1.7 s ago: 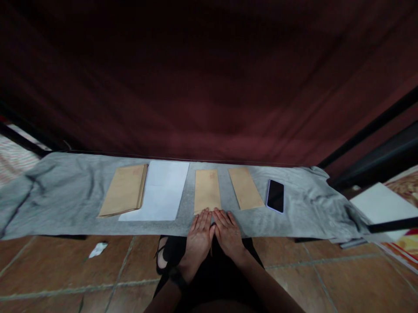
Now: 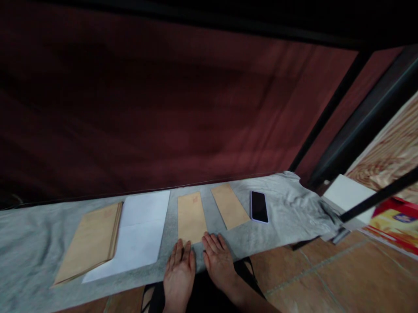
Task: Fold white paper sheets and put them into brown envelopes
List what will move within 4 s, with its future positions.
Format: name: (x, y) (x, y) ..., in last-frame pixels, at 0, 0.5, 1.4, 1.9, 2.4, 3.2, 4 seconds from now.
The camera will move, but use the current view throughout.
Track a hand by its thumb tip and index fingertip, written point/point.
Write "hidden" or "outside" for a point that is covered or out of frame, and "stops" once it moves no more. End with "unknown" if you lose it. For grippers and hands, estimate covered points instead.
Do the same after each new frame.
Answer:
left hand: (189, 257)/(191, 245) (185, 236)/(178, 230) (200, 241)/(197, 243) (190, 242)/(191, 234) (201, 227)/(201, 216) (206, 217)/(209, 206) (202, 265)/(202, 242)
right hand: (203, 253)/(201, 239) (201, 251)/(200, 238) (209, 234)/(210, 238) (212, 237)/(212, 230) (205, 254)/(201, 239) (204, 254)/(201, 237) (207, 256)/(202, 239)

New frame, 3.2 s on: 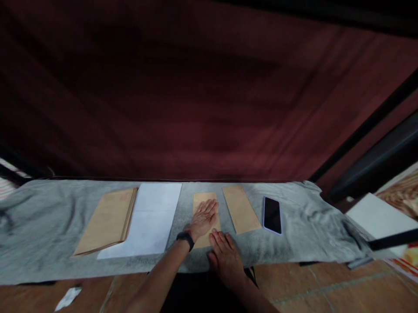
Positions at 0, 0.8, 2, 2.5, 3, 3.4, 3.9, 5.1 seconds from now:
brown envelope: (206, 218) (208, 219) (205, 216) (208, 215) (208, 210) (209, 202) (215, 219) (235, 207)
left hand: (215, 215)/(219, 205) (207, 264)/(210, 241) (204, 260)/(211, 244) (203, 246)/(211, 237) (211, 240)/(211, 231) (201, 221)/(202, 221) (212, 242)/(206, 242) (237, 232)/(232, 227)
right hand: (210, 253)/(209, 236) (213, 256)/(211, 238) (209, 228)/(212, 213) (219, 250)/(216, 234) (218, 233)/(218, 225) (218, 235)/(212, 234) unknown

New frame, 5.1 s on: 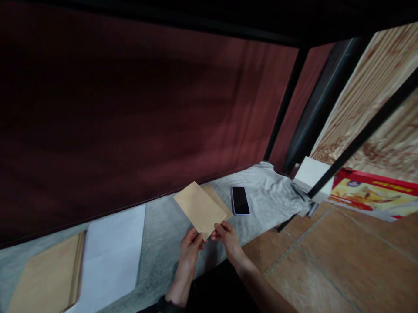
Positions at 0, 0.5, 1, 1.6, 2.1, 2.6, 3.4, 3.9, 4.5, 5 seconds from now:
brown envelope: (201, 209) (212, 205) stops
white paper sheet: (111, 254) (111, 254) (111, 254) (111, 254) (111, 254) (111, 254) (108, 260) (163, 240) (173, 241) (173, 236)
left hand: (206, 232)/(204, 229) (212, 222)/(210, 220) (212, 222)/(208, 220) (211, 231)/(210, 220) (212, 231)/(213, 222) (155, 265)/(138, 257) (116, 300)/(120, 284) (184, 272)/(188, 248) (176, 281)/(177, 258) (163, 285)/(173, 255)
right hand: (215, 223)/(214, 228) (220, 216)/(220, 225) (225, 225)/(224, 215) (226, 225)/(224, 217) (226, 224)/(223, 217) (208, 250)/(199, 243) (201, 258)/(190, 249) (201, 240)/(196, 236) (202, 238)/(199, 231) (203, 238)/(198, 230)

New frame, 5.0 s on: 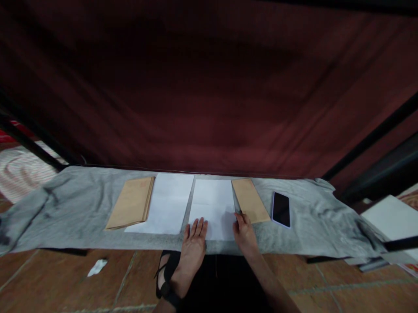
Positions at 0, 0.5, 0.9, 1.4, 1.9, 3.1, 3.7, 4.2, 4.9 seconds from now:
left hand: (198, 241)/(209, 223) (211, 237)/(213, 219) (215, 216)/(210, 204) (210, 224)/(212, 209) (205, 224)/(202, 210) (208, 223)/(203, 208) (207, 221)/(204, 206) (216, 214)/(216, 201) (230, 186)/(230, 181)
right hand: (236, 223)/(233, 214) (221, 232)/(220, 219) (221, 233)/(220, 219) (216, 224)/(215, 212) (222, 228)/(224, 214) (196, 199)/(194, 192) (210, 190)/(215, 182) (220, 223)/(222, 209) (218, 221)/(222, 207)

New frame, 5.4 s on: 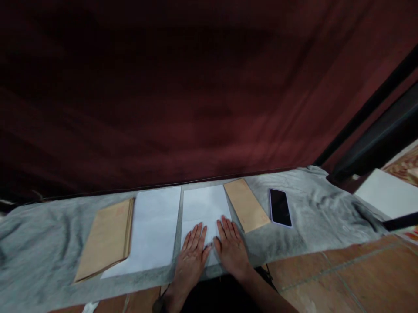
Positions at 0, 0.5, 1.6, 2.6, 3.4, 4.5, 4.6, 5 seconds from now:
left hand: (208, 247)/(207, 229) (205, 268)/(204, 247) (185, 275)/(196, 261) (182, 244)/(183, 243) (185, 233)/(185, 221) (209, 225)/(205, 213) (203, 227)/(199, 214) (201, 228)/(197, 215)
right hand: (216, 239)/(217, 221) (227, 254)/(227, 234) (238, 260)/(228, 249) (234, 234)/(232, 234) (230, 230)/(229, 216) (213, 230)/(211, 217) (215, 229)/(215, 216) (203, 216)/(204, 205)

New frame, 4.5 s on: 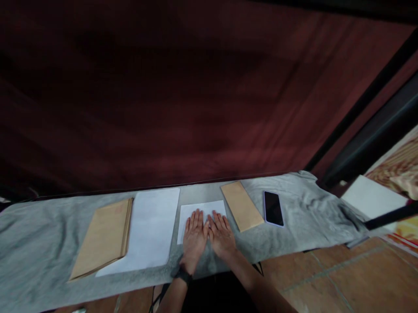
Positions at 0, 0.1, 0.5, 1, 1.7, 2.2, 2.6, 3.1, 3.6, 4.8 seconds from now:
left hand: (206, 225)/(203, 214) (201, 227)/(197, 214) (199, 228)/(195, 215) (201, 228)/(195, 215) (207, 215)/(204, 205) (195, 228)/(188, 216) (203, 243)/(200, 227) (201, 245)/(199, 228) (197, 248)/(189, 233) (201, 219)/(201, 208)
right hand: (210, 230)/(209, 217) (212, 229)/(212, 216) (201, 216)/(202, 206) (212, 221)/(215, 207) (212, 230)/(211, 216) (211, 231)/(211, 217) (212, 231)/(212, 216) (215, 247)/(216, 229) (220, 252)/(223, 232) (206, 220)/(204, 210)

